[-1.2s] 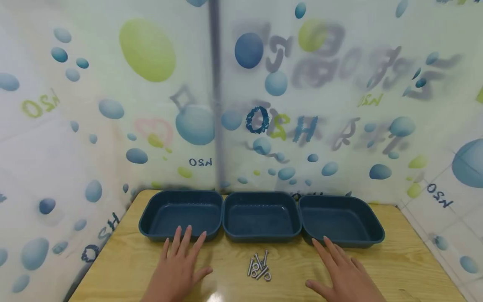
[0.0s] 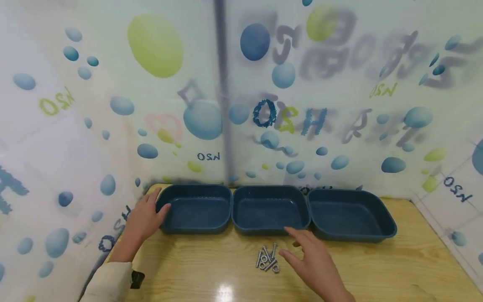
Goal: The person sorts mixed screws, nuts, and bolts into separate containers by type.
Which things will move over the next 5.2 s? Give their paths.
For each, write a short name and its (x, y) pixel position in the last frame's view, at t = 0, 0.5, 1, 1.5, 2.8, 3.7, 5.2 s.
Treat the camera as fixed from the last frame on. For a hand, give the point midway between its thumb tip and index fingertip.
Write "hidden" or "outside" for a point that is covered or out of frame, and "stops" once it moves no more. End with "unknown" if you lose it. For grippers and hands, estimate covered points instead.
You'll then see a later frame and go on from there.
long silver bolt: (270, 265) (270, 265) (270, 265) (270, 265) (271, 265) (258, 234) (213, 218)
right hand: (276, 240) (273, 246) (271, 257) (269, 266) (271, 265) (258, 235) (212, 216)

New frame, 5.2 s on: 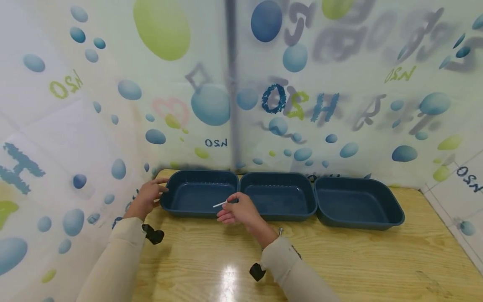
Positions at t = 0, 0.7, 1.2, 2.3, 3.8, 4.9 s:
long silver bolt: (221, 204) (232, 188) stops
long silver bolt: hidden hidden hidden hidden (272, 237) (251, 212)
right hand: (220, 202) (224, 203) (229, 206) (262, 235) (267, 239) (245, 216)

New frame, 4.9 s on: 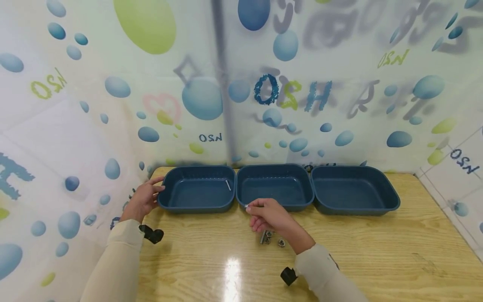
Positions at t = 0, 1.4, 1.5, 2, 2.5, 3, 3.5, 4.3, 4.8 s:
long silver bolt: (248, 206) (219, 186) (217, 187) hidden hidden hidden hidden hidden hidden
right hand: (242, 210) (212, 190) (212, 190) (214, 191) (217, 190) (227, 191) (239, 199) (253, 219) (255, 229)

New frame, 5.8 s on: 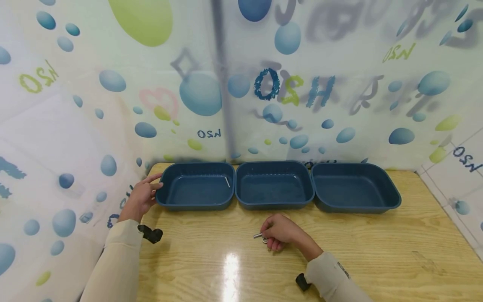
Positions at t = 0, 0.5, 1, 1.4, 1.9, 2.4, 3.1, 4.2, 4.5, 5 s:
long silver bolt: (259, 236) (258, 235) (255, 228) (245, 221) (229, 207) (221, 193) hidden (211, 202) stops
right hand: (257, 236) (258, 236) (253, 229) (244, 221) (228, 208) (219, 195) (216, 191) (226, 192) (240, 192) (262, 204)

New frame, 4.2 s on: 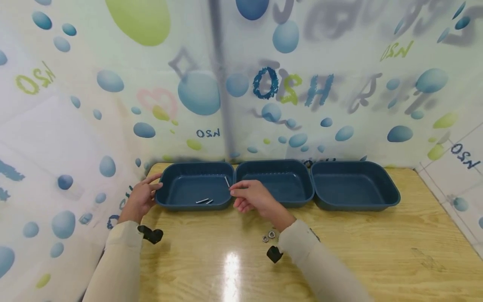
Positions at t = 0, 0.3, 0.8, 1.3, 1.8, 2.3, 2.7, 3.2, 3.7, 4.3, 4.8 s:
long silver bolt: hidden (287, 226) (287, 226) (287, 226) (287, 226) (290, 226) (292, 225) (289, 217) (271, 201) (239, 184) (221, 185)
right hand: (226, 192) (240, 192) (262, 204) (276, 215) (283, 226) (283, 228) (283, 229) (280, 219) (263, 201) (232, 185) (213, 186)

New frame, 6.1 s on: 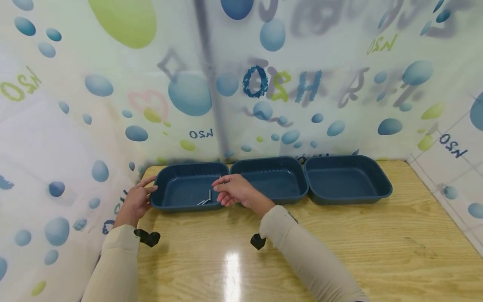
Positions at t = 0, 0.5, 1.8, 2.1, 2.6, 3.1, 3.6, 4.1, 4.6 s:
left hand: (152, 180) (153, 182) (191, 157) (207, 161) (222, 173) (225, 177) stops
right hand: (208, 187) (210, 187) (256, 185) (263, 195) (272, 214) (266, 225) (267, 227) (268, 226) (266, 221)

